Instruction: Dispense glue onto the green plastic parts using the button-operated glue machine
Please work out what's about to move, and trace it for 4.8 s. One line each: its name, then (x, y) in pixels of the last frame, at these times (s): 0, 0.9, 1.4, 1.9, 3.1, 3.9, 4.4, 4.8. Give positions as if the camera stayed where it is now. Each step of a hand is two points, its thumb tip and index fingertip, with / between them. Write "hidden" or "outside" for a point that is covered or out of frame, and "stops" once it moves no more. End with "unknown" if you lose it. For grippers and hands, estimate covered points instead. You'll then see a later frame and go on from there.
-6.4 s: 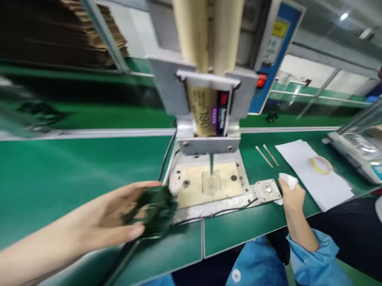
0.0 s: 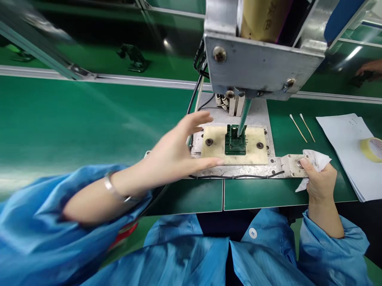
green plastic part: (236, 141) (207, 254) outside (200, 240) (204, 196) hidden hidden hidden
white wiping cloth: (315, 164) (285, 206) (235, 276) hidden (239, 224) (317, 167) (314, 164) (317, 165)
left hand: (220, 158)/(209, 115) (218, 207)/(250, 217) (209, 264)/(219, 277) outside/(183, 209) (188, 214)/(174, 172) unknown

